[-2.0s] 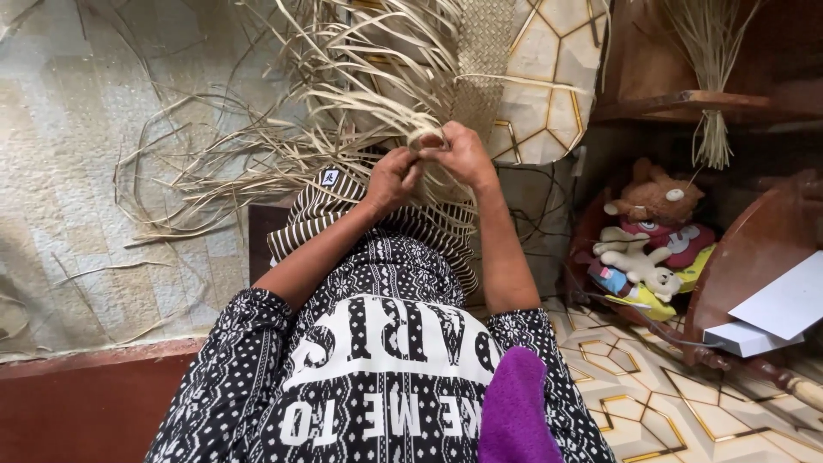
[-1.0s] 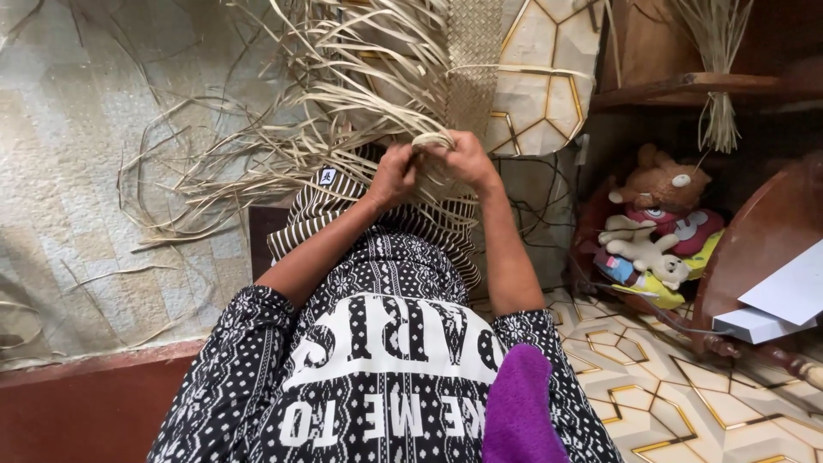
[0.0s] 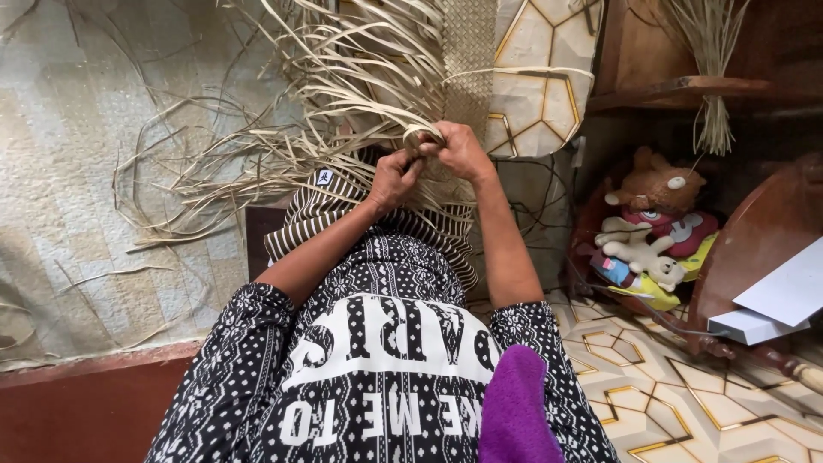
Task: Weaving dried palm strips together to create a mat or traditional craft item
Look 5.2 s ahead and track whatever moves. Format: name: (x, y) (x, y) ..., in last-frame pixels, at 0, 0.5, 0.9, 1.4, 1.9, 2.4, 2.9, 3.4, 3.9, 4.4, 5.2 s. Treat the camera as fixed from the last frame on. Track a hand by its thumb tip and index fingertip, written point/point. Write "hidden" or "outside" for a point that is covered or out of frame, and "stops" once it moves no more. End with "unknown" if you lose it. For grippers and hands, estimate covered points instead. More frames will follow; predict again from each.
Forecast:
left hand: (424, 161)/(420, 172) (423, 157)/(425, 165) (429, 154)/(428, 163) (431, 156)/(430, 166) (426, 153)/(427, 160) (427, 149)/(429, 155) (428, 147)/(433, 159) (429, 148)/(429, 162) (436, 148)/(437, 151) (426, 150)/(430, 151) (441, 133)/(433, 135)
right hand: (418, 153)/(422, 146) (426, 171)/(435, 168) (437, 161)/(447, 170) (430, 161)/(433, 160) (419, 156)/(427, 146) (431, 161)/(439, 156) (435, 161)/(441, 160) (416, 146)/(423, 133) (435, 166)/(447, 161) (455, 158)/(459, 158) (424, 146)/(425, 130)

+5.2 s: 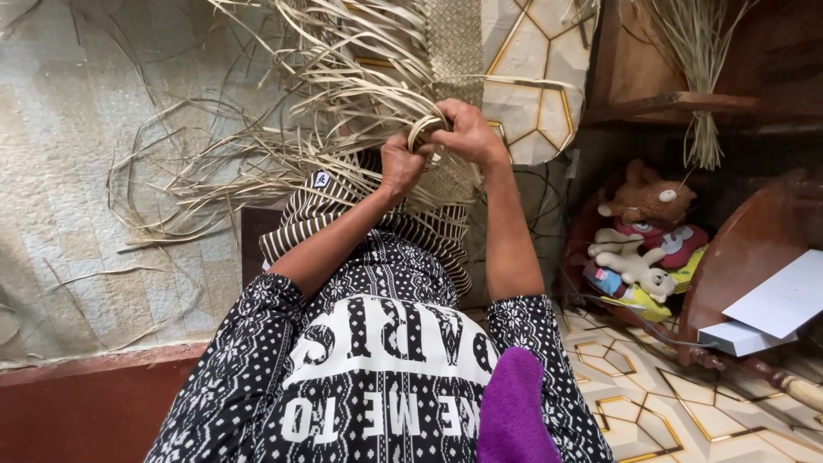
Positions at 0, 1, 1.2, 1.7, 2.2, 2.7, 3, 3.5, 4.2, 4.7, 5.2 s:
woven palm mat with loose strip ends: (437, 93) (434, 92) (432, 91) (423, 86) (421, 81) (422, 82) (423, 81) (423, 79) (429, 76) (432, 72) (431, 65)
left hand: (442, 136)/(435, 138) (427, 146)/(432, 147) (428, 144)/(433, 146) (425, 144)/(426, 150) (420, 147)/(424, 149) (419, 150)/(419, 151) (425, 152)/(419, 150) (412, 147)/(420, 140) (415, 157)/(422, 144) (419, 158)/(422, 149) (411, 157)/(420, 144)
right hand: (426, 148)/(427, 133) (453, 157)/(453, 157) (439, 149)/(441, 146) (432, 125)/(419, 110) (428, 122)/(411, 110) (427, 158)/(429, 130) (404, 136)/(418, 133) (697, 180)/(695, 182) (474, 94)/(469, 85) (428, 40)/(434, 43) outside

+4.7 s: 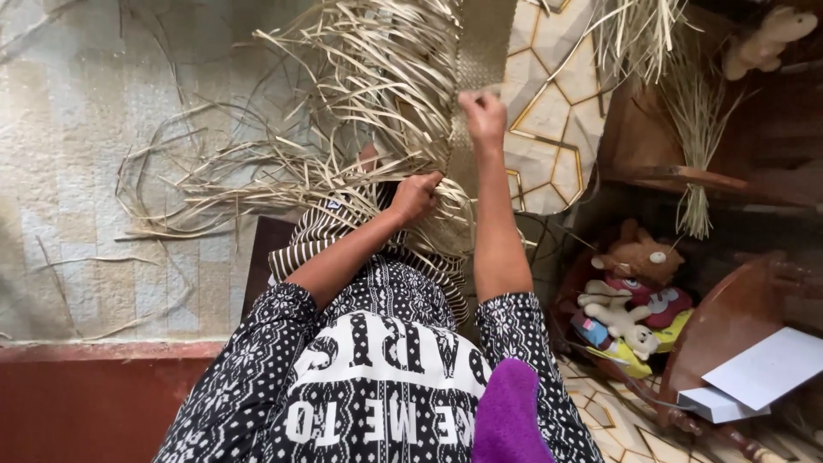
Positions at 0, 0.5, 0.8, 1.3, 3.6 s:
woven palm mat with loose strip ends: (457, 122) (458, 116) (460, 97) (481, 132) (484, 148)
left hand: (433, 196)/(437, 189) (428, 195)/(437, 184) (433, 193)/(437, 190) (439, 192)/(438, 189) (373, 22)/(365, 45)
right hand: (461, 96)/(465, 99) (408, 25)/(399, 7) (455, 69)/(464, 30) (509, 98)/(540, 81) (402, 208)/(450, 182)

